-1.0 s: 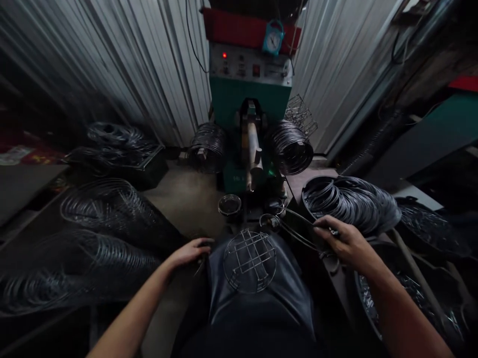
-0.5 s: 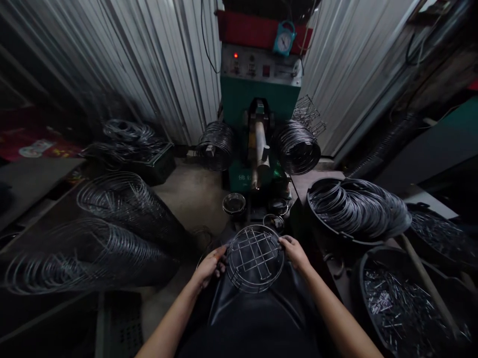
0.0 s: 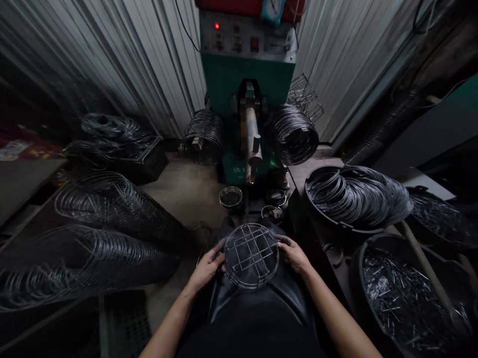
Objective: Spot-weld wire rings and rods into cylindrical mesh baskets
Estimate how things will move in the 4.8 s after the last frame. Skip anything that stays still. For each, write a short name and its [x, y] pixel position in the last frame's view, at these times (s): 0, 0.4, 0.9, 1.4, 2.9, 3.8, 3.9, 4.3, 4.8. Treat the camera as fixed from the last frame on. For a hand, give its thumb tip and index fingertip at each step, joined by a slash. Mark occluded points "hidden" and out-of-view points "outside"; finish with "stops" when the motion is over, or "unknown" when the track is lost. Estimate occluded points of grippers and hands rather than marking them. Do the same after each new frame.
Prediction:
pair of wire rings: hidden [204, 242] [212, 255] [209, 260] [209, 248] [192, 218] [210, 218] [244, 228] [251, 251]
bunch of short metal rods: hidden hidden hidden hidden hidden [293, 245] [279, 247] [282, 248] [278, 237]
left hand: [227, 253]/[224, 241] [232, 257]/[228, 242] [232, 263]/[229, 244] [232, 272]/[226, 243] [232, 256]/[228, 242] [184, 225]/[182, 219] [190, 223]/[188, 223] [218, 235]/[219, 226] [233, 248]/[230, 236]
right hand: [276, 242]/[274, 237] [274, 240]/[270, 236] [273, 244]/[269, 237] [272, 250]/[268, 241] [276, 246]/[271, 240] [280, 239]/[274, 237] [269, 244]/[263, 241] [270, 243]/[265, 245] [273, 235]/[268, 231]

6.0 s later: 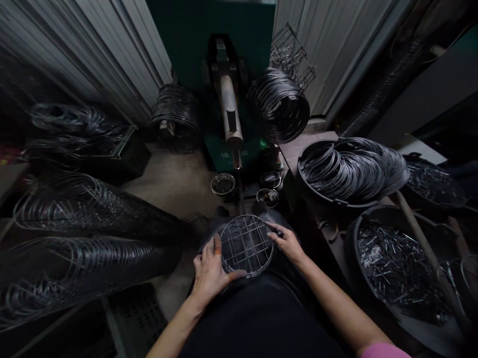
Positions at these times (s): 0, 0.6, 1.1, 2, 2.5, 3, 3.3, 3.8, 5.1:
round wire mesh basket: [246, 247] [246, 247] [248, 245] [236, 268] [229, 285] [239, 210] [244, 200] [245, 199] [238, 184]
bunch of short metal rods: [277, 233] [280, 216] [291, 226] [283, 249] [293, 245] [284, 220] [262, 195] [254, 205] hidden
left hand: [243, 268]/[217, 232] [233, 260]/[214, 230] [247, 208]/[242, 215] [233, 240]/[235, 231] [223, 260]/[225, 243] [231, 220]/[225, 193] [242, 213]/[239, 189] [240, 209]/[237, 186] [234, 189]/[231, 171]
right hand: [267, 233]/[265, 223] [281, 213]/[280, 209] [291, 218]/[291, 214] [282, 248]/[277, 244] [290, 246]/[286, 240] [276, 234]/[274, 219] [257, 207]/[255, 200] [250, 209]/[242, 205] [245, 190]/[239, 189]

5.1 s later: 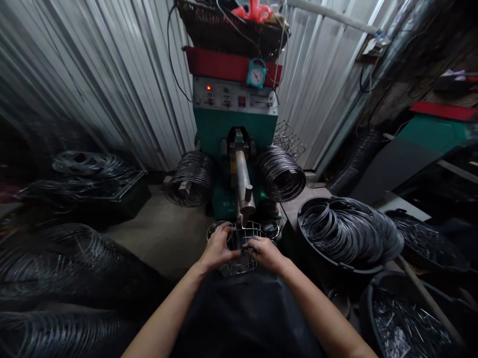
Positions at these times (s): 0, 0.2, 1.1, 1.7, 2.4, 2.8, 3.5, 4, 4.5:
round wire mesh basket: [242, 246] [242, 245] [241, 236] [236, 234] [243, 254] [249, 257] [243, 254] [241, 249] [239, 244]
bunch of short metal rods: hidden hidden hidden [281, 260] [287, 283] [261, 257] hidden hidden hidden
left hand: [238, 250]/[236, 230] [239, 249]/[235, 229] [239, 230]/[233, 214] [228, 242]/[213, 223] [236, 269]/[227, 238] [245, 269]/[242, 243] [238, 264]/[235, 243] [234, 254]/[235, 234] [237, 244]/[235, 225]
right hand: [249, 252]/[243, 250] [249, 249]/[243, 247] [254, 228]/[251, 229] [279, 254]/[280, 253] [281, 284]/[277, 279] [258, 260]/[253, 256] [248, 265]/[242, 262] [247, 255]/[240, 253] [249, 244]/[241, 240]

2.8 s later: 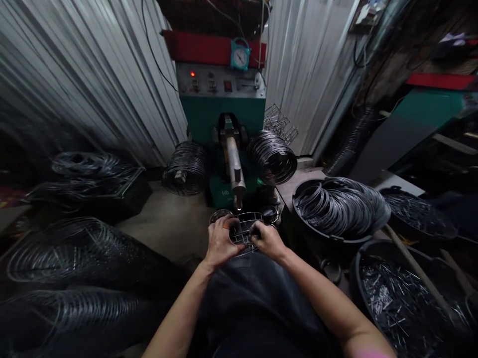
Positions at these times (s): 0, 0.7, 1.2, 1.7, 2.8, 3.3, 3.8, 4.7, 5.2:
round wire mesh basket: [245, 233] [240, 231] [238, 227] [236, 223] hidden hidden [237, 217] [232, 222] [229, 225]
bunch of short metal rods: [256, 232] hidden hidden hidden [275, 250] [275, 256] [275, 259] [273, 267] hidden
left hand: [242, 243]/[238, 221] [236, 240]/[232, 222] [232, 232]/[231, 214] [234, 224]/[231, 207] unknown
right hand: [253, 235]/[249, 232] [244, 239]/[239, 238] [243, 232]/[237, 230] [245, 222]/[238, 220] [272, 239]/[272, 238] [267, 255]/[267, 256] [268, 258]/[267, 260] [269, 266]/[265, 266] [264, 246]/[254, 241]

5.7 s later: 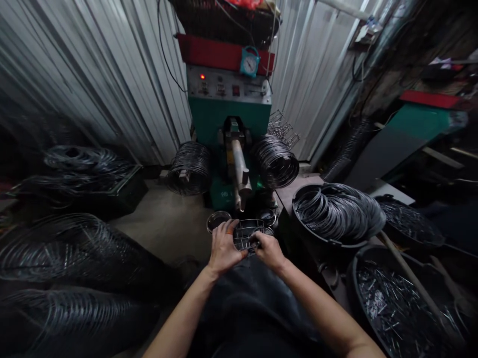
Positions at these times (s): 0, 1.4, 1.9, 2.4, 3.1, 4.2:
round wire mesh basket: [247, 237] [241, 224] [240, 218] [235, 216] [247, 234] [252, 245]
bunch of short metal rods: hidden hidden [275, 254] [282, 246] [265, 241] hidden
left hand: [242, 247]/[238, 220] [237, 222]/[232, 208] [236, 213]/[228, 201] [232, 225]/[213, 206] [243, 245]/[233, 218] [246, 253]/[242, 223]
right hand: [255, 244]/[247, 239] [248, 223]/[240, 218] [272, 255]/[272, 251] [281, 238]/[281, 238] [264, 249]/[257, 243] [257, 254]/[249, 251]

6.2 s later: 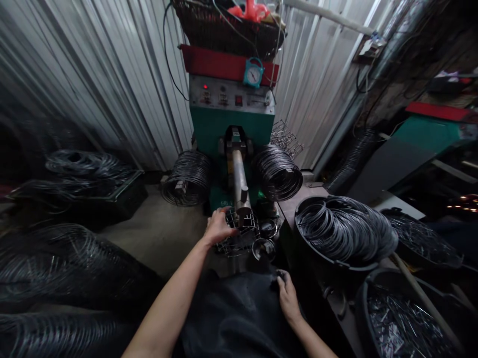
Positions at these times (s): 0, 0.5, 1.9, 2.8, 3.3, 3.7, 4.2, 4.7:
round wire mesh basket: [237, 233] [236, 233] [245, 261] [238, 245] [238, 240] [237, 234] [237, 230] [238, 229]
bunch of short metal rods: [282, 277] [288, 275] hidden hidden hidden [272, 269] [286, 279] [284, 278]
left hand: [238, 230]/[230, 208] [228, 245]/[218, 222] [237, 270]/[233, 236] [231, 251]/[228, 223] [235, 241]/[227, 217] [233, 237]/[221, 214] [234, 231]/[222, 212] [233, 231]/[223, 210]
right hand: [278, 276]/[278, 272] [285, 262]/[285, 261] [251, 273]/[245, 265] [243, 250]/[238, 247] [244, 239]/[238, 235] [271, 268]/[268, 264] [285, 269]/[285, 265] [281, 271]/[278, 270]

